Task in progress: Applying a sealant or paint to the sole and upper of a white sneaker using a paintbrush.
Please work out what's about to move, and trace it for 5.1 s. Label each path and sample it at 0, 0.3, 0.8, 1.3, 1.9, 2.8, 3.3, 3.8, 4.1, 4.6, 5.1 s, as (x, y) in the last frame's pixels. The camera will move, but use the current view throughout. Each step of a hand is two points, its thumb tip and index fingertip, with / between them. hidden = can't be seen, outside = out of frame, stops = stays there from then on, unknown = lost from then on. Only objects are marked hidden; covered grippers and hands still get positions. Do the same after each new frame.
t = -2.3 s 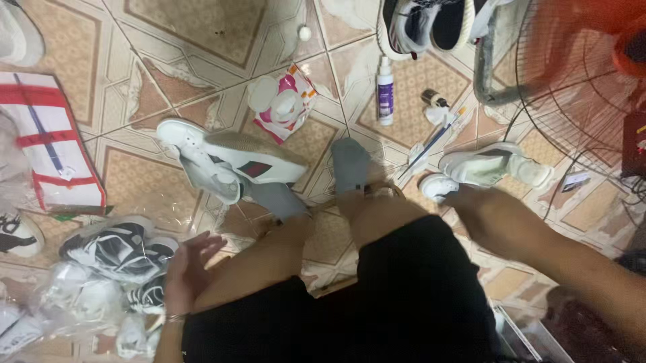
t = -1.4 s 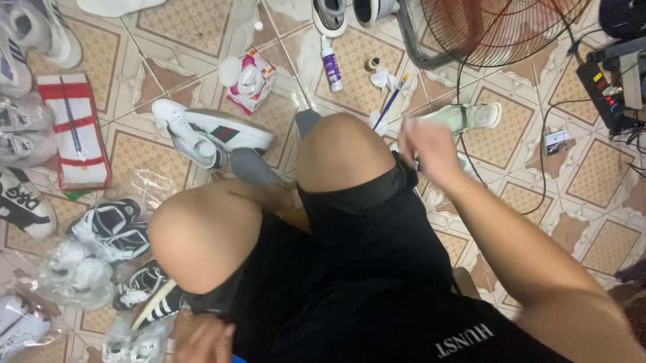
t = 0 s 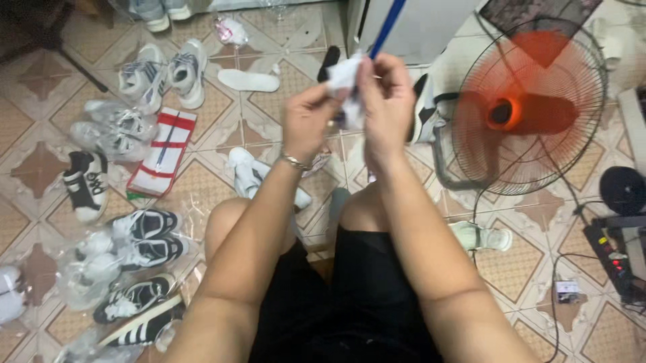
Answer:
blue-handled paintbrush: (384, 32) (342, 47) (365, 48) (375, 50) (365, 41) (362, 48) (374, 52) (383, 49) (371, 57) (374, 51) (379, 48)
crumpled white wipe: (346, 83) (270, 80) (291, 75) (318, 75) (315, 102) (299, 110) (280, 95) (307, 97) (310, 90) (301, 81) (314, 93)
left hand: (352, 100)/(351, 86) (253, 76)/(252, 71) (260, 65)/(262, 73) (251, 54)/(280, 56) (306, 71)/(302, 68) (300, 78)/(290, 65) (270, 66)/(259, 58) (277, 63)/(278, 55) (272, 66)/(273, 52) (269, 62)/(260, 42) (283, 68)/(276, 47)
right hand: (363, 69)/(365, 64) (330, 59)/(375, 37) (372, 43)/(359, 47) (378, 42)/(367, 50) (345, 46)/(349, 43) (344, 50)/(344, 47) (357, 49)/(354, 49) (343, 41)/(349, 41) (337, 49)/(344, 50) (334, 52)/(341, 53) (348, 41)/(356, 44)

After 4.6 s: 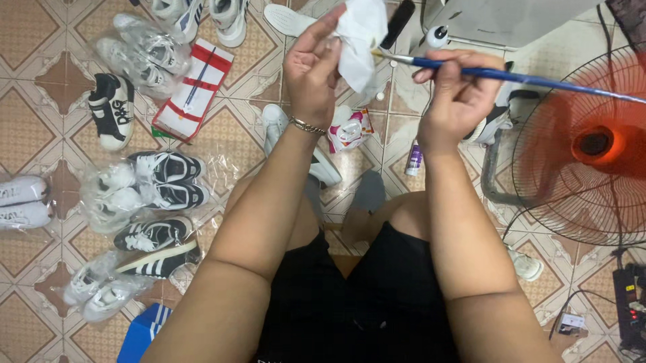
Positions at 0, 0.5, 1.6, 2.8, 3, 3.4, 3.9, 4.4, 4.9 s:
blue-handled paintbrush: (500, 76) (505, 69) (475, 157) (393, 90) (392, 91) (389, 93) (397, 94) (417, 113) (409, 116)
crumpled white wipe: (360, 42) (372, 59) (444, 186) stops
small jar of white paint: (381, 97) (381, 97) (381, 97) (369, 88) (371, 90) (368, 88) (377, 86) (398, 105) (397, 109)
small white plastic container: hidden hidden (283, 146) hidden hidden hidden (288, 140) (358, 128) (366, 169)
left hand: (345, 45)/(340, 14) (361, 57)/(360, 27) (233, 75)/(230, 64) (298, 162)/(305, 154) (280, 167)/(284, 154) (277, 169)/(280, 167) (295, 141)/(291, 128) (359, 130)/(369, 114) (359, 172)/(372, 160)
right hand: (443, 62)/(452, 66) (466, 49)/(474, 54) (451, 179)/(469, 169) (375, 105)/(381, 93) (379, 107)/(382, 95) (375, 105)/(378, 94) (380, 102)/(387, 95) (397, 123)/(406, 116) (393, 125)/(399, 120)

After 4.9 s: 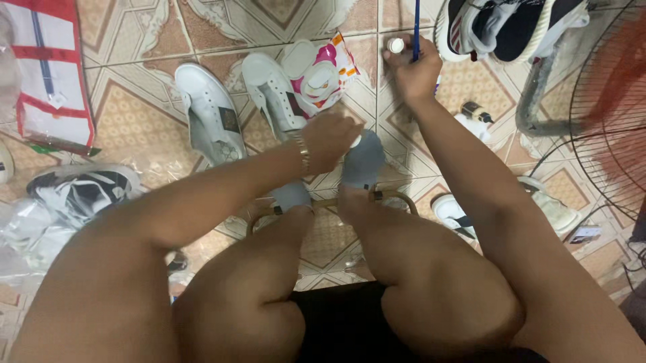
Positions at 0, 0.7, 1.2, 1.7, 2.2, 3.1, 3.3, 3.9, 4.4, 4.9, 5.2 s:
blue-handled paintbrush: (416, 32) (429, 31) (421, 56) (414, 49) outside outside outside outside outside outside (525, 175)
white laceless sneaker with green and red stripe: (273, 93) (273, 93) (280, 108) (265, 91) (162, 293) outside outside outside (314, 297) (303, 146) (317, 151)
small jar of white paint: (396, 45) (395, 62) (392, 97) (390, 81) outside outside outside outside stops
small white plastic container: (354, 140) (356, 124) stops
left hand: (344, 150)/(362, 126) (312, 138)/(314, 129) (289, 131)/(261, 114) (244, 104)/(234, 81) outside/(96, 359) outside outside outside outside/(277, 355) (305, 174)/(305, 169) (325, 168)/(317, 173)
right hand: (388, 54)/(398, 42) (390, 62)/(405, 49) (382, 93)/(398, 78) (376, 80)/(395, 66) outside outside outside outside outside outside (510, 173)/(498, 177)

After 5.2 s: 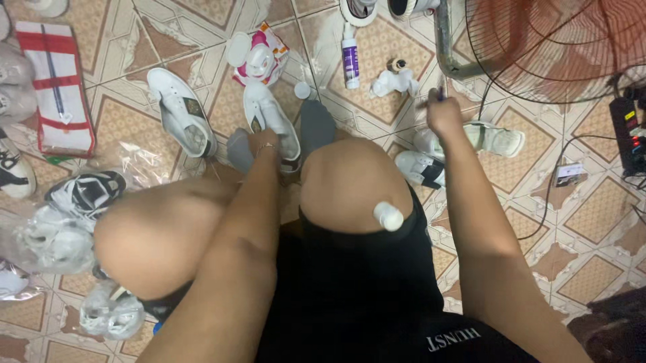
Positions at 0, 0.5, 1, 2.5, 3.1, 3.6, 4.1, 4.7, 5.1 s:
blue-handled paintbrush: (441, 91) (436, 89) (497, 158) outside outside outside outside outside (484, 361)
crumpled white wipe: (403, 82) (412, 84) (421, 130) (293, 226) (299, 225) (298, 243) (294, 242) stops
white laceless sneaker with green and red stripe: (273, 123) (265, 120) (243, 192) stops
small jar of white paint: (388, 216) (388, 216) (388, 216) (359, 228) (360, 230) (350, 239) (349, 242) stops
left hand: (268, 120)/(267, 131) (263, 113)/(239, 104) (363, 103)/(364, 78) (356, 241)/(351, 225) (357, 238)/(353, 223) (354, 234)/(344, 235) (353, 234)/(342, 236) (352, 229)/(342, 235) (349, 230)/(342, 236)
right hand: (425, 90)/(424, 103) (424, 82)/(418, 86) (466, 160)/(459, 128) (419, 319)/(444, 337) (417, 319)/(444, 335) (403, 320)/(426, 336) (395, 324)/(415, 343) (397, 319)/(417, 337) (393, 311)/(412, 329)

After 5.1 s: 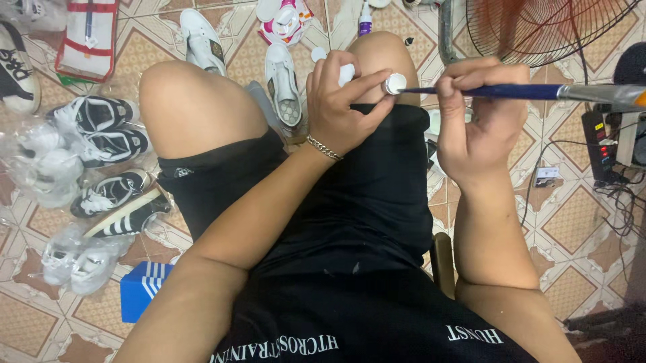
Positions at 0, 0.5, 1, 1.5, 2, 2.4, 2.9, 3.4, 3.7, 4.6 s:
blue-handled paintbrush: (525, 92) (515, 99) (516, 103) (538, 88) (540, 84) (528, 87) (509, 102) (520, 148) (525, 163) (571, 125)
crumpled white wipe: (346, 74) (345, 73) (345, 75) (346, 76) (332, 77) (332, 74) (381, 94) (369, 118) (356, 117) (350, 79)
left hand: (389, 87)/(389, 74) (389, 89)/(390, 73) (391, 85)/(389, 73) (395, 89)/(387, 70) (373, 98)/(351, 60) (316, 79)/(322, 33) (346, 115)/(371, 51) (392, 124)/(373, 57) (361, 107)/(354, 77) (381, 85)/(381, 81)
right hand: (445, 80)/(463, 83) (442, 79)/(457, 84) (439, 80)/(451, 91) (510, 67)/(532, 79) (527, 67)/(546, 79) (519, 67)/(533, 81) (499, 91)/(512, 96) (491, 142)/(515, 146) (510, 161)/(536, 165) (618, 125)/outside

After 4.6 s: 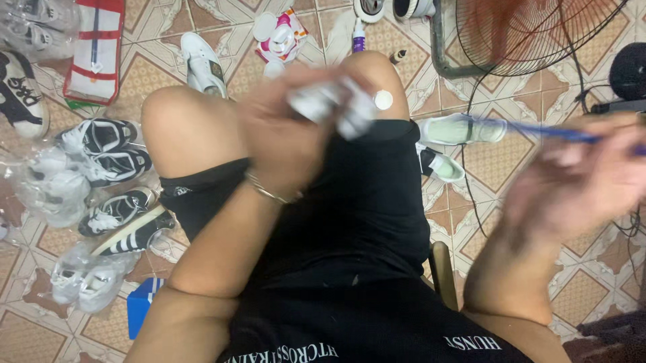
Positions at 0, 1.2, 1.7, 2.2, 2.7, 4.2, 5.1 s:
blue-handled paintbrush: (555, 133) (538, 116) (465, 92) (440, 65) (441, 62) (520, 103) (492, 60)
crumpled white wipe: (333, 105) (510, 109) (324, 117) (356, 109) (360, 93) (347, 95) (399, 36)
white laceless sneaker with green and red stripe: (275, 71) (275, 71) (275, 71) (275, 71) (275, 71) (275, 71) (278, 88)
left hand: (362, 108)/(363, 105) (309, 77)/(318, 78) (331, 122)/(309, 96) (351, 105)/(355, 93) (349, 88)/(351, 83) (332, 98)/(323, 78) (304, 107)/(278, 116)
right hand: (600, 132)/(627, 128) (499, 97)/(541, 111) (395, 117)/(443, 108) (373, 102)/(421, 97) (367, 97)/(409, 99) (412, 117)/(465, 123) (493, 81)/(500, 77)

